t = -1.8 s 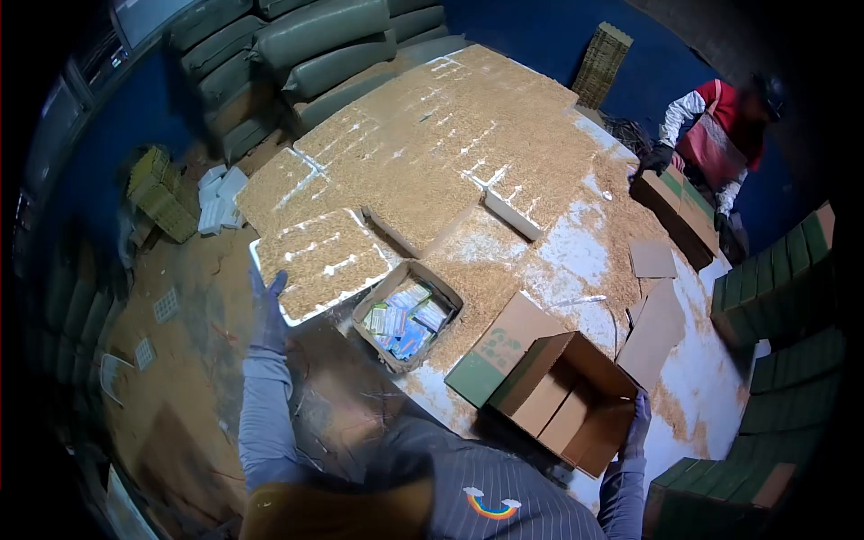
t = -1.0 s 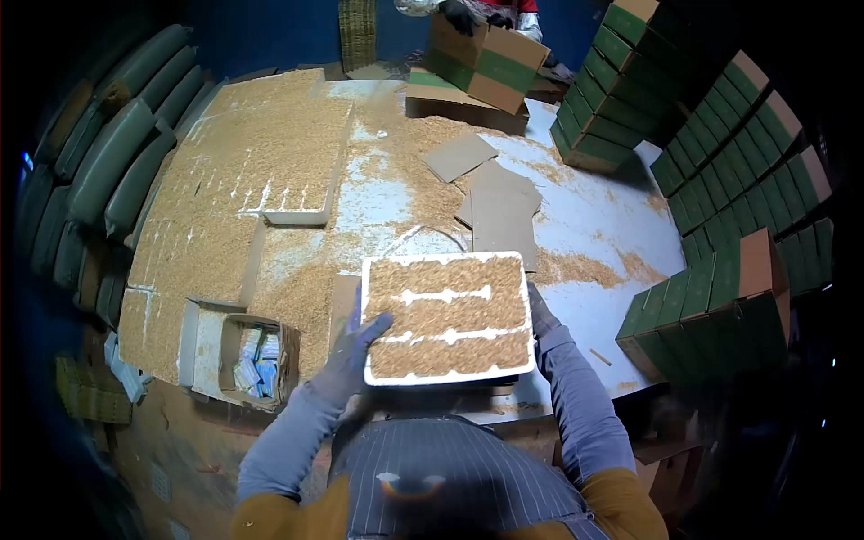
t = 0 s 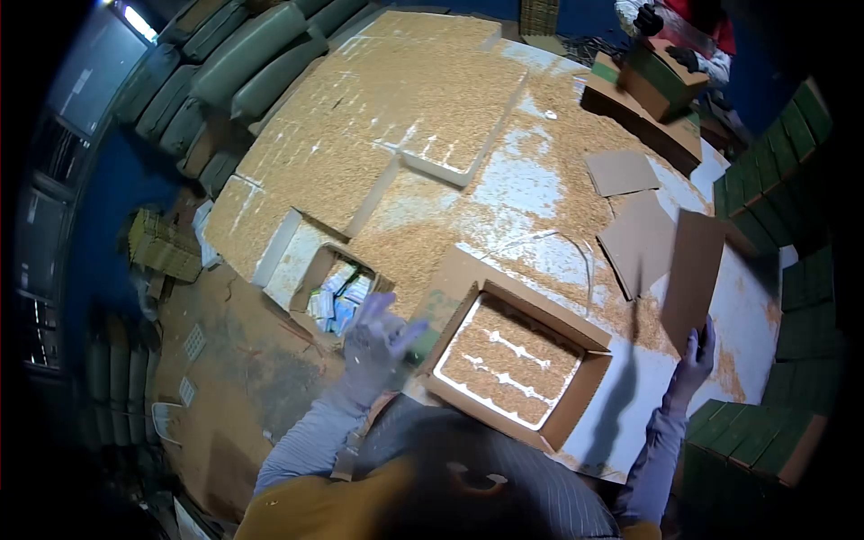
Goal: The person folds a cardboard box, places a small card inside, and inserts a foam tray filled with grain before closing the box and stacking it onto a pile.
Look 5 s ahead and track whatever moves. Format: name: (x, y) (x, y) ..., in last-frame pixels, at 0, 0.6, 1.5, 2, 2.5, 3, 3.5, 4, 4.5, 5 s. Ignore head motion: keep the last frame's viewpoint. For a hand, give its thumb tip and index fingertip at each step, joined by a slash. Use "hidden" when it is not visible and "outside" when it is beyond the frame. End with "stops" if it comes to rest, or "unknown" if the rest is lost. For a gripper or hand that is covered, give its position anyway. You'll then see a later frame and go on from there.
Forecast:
green and brown cardboard box: (513, 364) (513, 364) (514, 361) (572, 437) hidden hidden hidden hidden hidden hidden
flat cardboard sheet: (693, 281) (500, 357) (506, 371) (506, 371) (506, 371) (506, 371) hidden hidden hidden hidden
small printed card: hidden (315, 301) (526, 343) (526, 343) (526, 343) (526, 343) hidden hidden hidden hidden
green and brown cardboard box: (466, 286) (466, 286) (466, 286) (466, 286) (466, 286) (466, 286) (466, 286) (509, 351) (523, 371) (512, 388)
left hand: (414, 331)/(401, 324) (317, 312)/(309, 310) (483, 348)/(464, 311) (550, 354)/(554, 330) (780, 445)/(796, 442) unknown
right hand: (686, 330)/(695, 316) (498, 409)/(509, 368) (553, 368)/(569, 362) (576, 485)/(580, 466) unknown

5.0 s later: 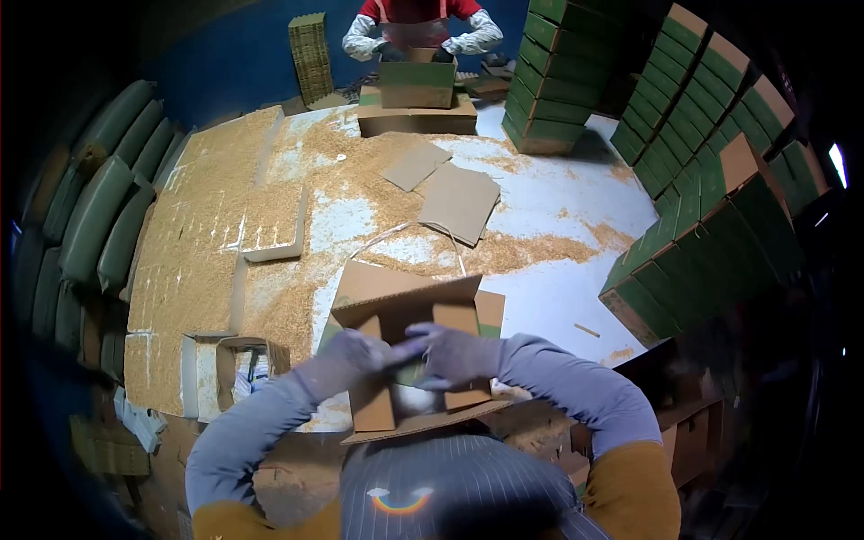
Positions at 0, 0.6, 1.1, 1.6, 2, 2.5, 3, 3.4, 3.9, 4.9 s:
green and brown cardboard box: (416, 358) (429, 349) (427, 331) (413, 312) (409, 316) (427, 328) (421, 368) (439, 380) (397, 327) (397, 327)
white foam tray of grain: (274, 220) (274, 220) (274, 220) (273, 227) (280, 239) (352, 233) (411, 321) (441, 299) (407, 330) (339, 340)
flat cardboard sheet: (459, 204) (459, 204) (459, 204) (459, 204) (459, 204) (459, 204) (459, 204) (459, 204) (459, 204) (395, 326)
left hand: (390, 355)/(420, 334) (392, 380)/(391, 332) (356, 298)/(351, 303) (265, 249)/(265, 259) (259, 248)/(230, 263) (285, 246)/(301, 243) (352, 305)/(353, 289) (381, 281)/(375, 262) (362, 324)/(340, 293) (325, 349)/(315, 336)
right hand: (428, 379)/(439, 373) (474, 338)/(490, 294) (477, 275)/(475, 271) (477, 278)/(477, 269) (483, 268)/(476, 272) (480, 257)/(474, 259) (475, 266)/(467, 266) (485, 270)/(468, 271) (473, 260)/(465, 268) (430, 362)/(409, 356)

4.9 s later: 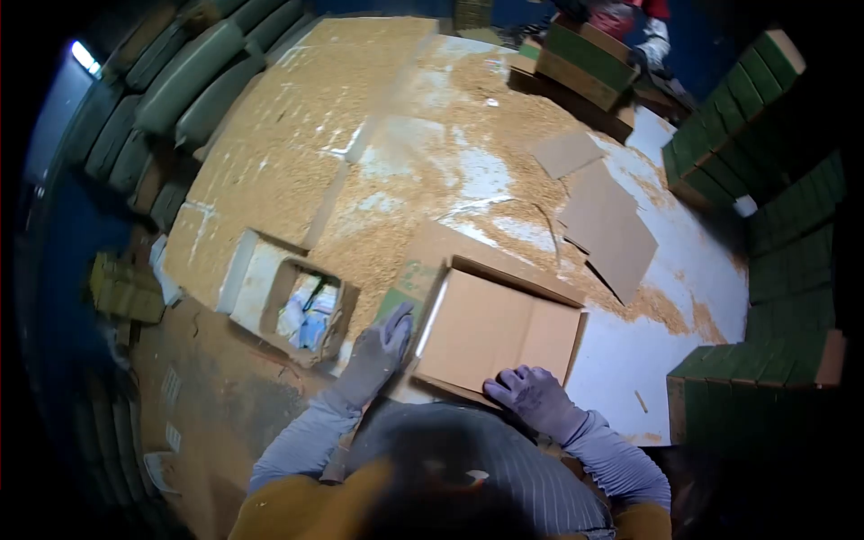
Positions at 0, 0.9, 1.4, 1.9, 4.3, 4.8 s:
small printed card: hidden (285, 315) (508, 335) (508, 335) hidden hidden
green and brown cardboard box: (425, 267) (425, 267) (425, 267) (425, 267) (500, 317) (494, 342)
left hand: (410, 328)/(404, 307) (292, 310)/(286, 313) (425, 287)/(426, 278) (457, 321)/(437, 300) (435, 286)/(439, 259) unknown
right hand: (513, 391)/(497, 377) (516, 382)/(520, 355) (579, 355)/(579, 343) (528, 361)/(551, 336) (597, 388)/(612, 374) unknown

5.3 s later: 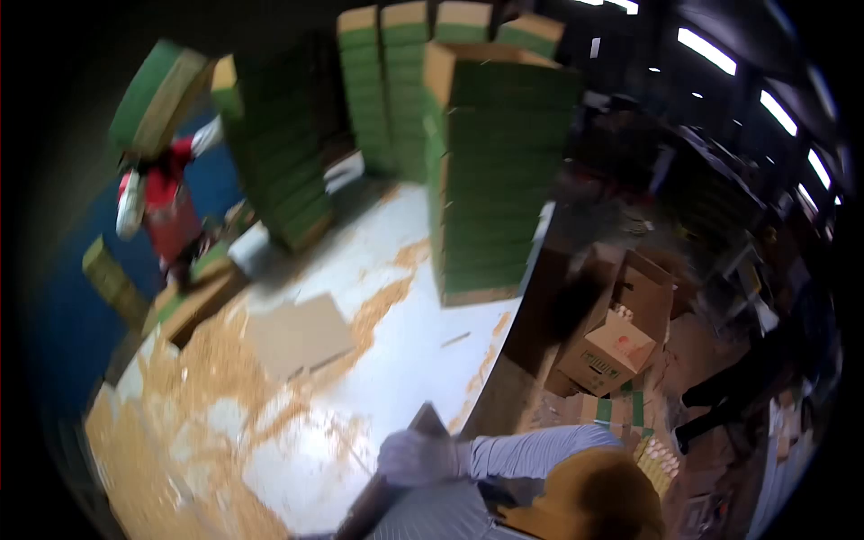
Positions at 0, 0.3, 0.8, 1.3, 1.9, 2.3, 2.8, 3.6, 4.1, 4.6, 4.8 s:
green and brown cardboard box: (355, 481) (363, 488) (345, 482) (327, 471) (326, 477) (317, 483) (323, 479) (370, 514) (305, 485) stops
white foam tray of grain: outside outside outside outside outside outside outside (316, 482) (312, 486) (322, 481) (304, 492)
flat cardboard sheet: (317, 332) (317, 332) (317, 332) (317, 332) (317, 332) (317, 332) (317, 332) (317, 332) (313, 331) (286, 345) (257, 409)

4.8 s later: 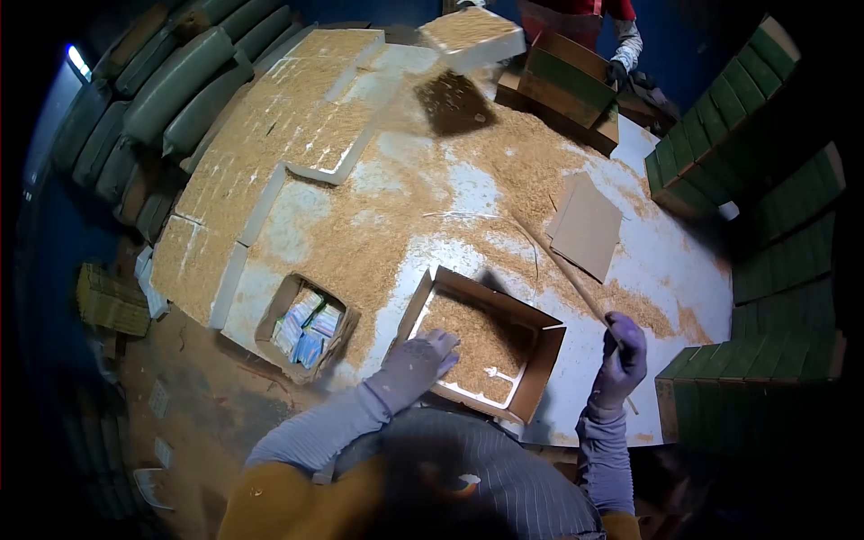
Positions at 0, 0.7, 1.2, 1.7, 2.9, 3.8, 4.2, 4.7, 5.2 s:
green and brown cardboard box: (801, 384) (801, 384) (801, 384) (801, 384) (801, 384) (814, 369) (777, 447) (769, 461) (762, 470)
flat cardboard sheet: (567, 277) (451, 345) (483, 363) (483, 363) hidden hidden hidden hidden hidden
small printed card: hidden (285, 329) (462, 336) (489, 338) hidden hidden hidden hidden hidden
stack of green boxes: (745, 391) (745, 391) (745, 391) (745, 391) (745, 391) (785, 336) (771, 397) (757, 456) (756, 465)
left hand: (438, 354)/(439, 341) (295, 332)/(287, 326) (427, 340)/(430, 311) (434, 332)/(421, 309) (817, 352)/(829, 343) (728, 356)/(720, 360) (704, 424)/(695, 426) (713, 438)/(702, 438) (719, 432)/(707, 437)
right hand: (604, 332)/(613, 326) (474, 388)/(476, 362) (498, 395)/(504, 372) (507, 347)/(514, 336) unknown

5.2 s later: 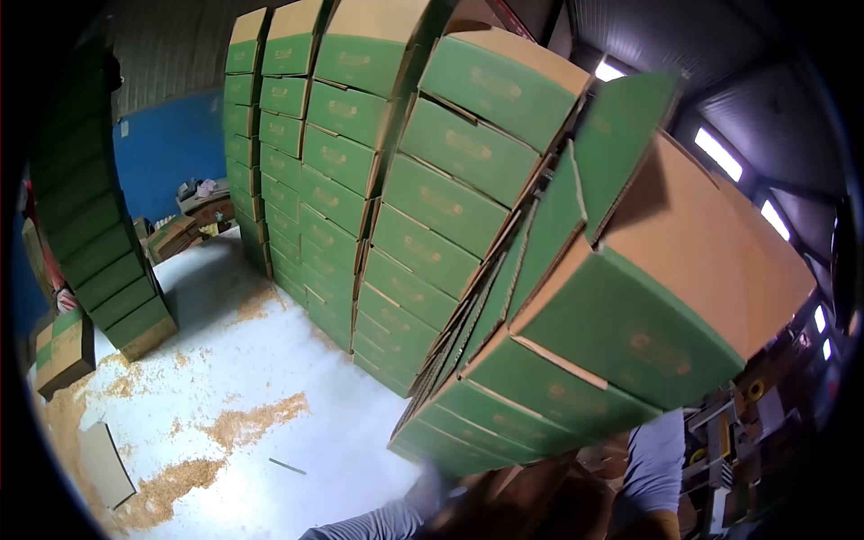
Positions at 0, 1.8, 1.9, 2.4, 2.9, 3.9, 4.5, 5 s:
stack of green boxes: (567, 358) (507, 317) (502, 323) (458, 255) (458, 255) hidden hidden hidden
left hand: (424, 451)/(435, 454) (609, 229)/(617, 189) (585, 261)/(605, 218) outside outside outside outside unknown
right hand: (672, 288)/(655, 270) (515, 370)/(498, 369) (517, 370)/(499, 369) (453, 495)/(443, 481) unknown

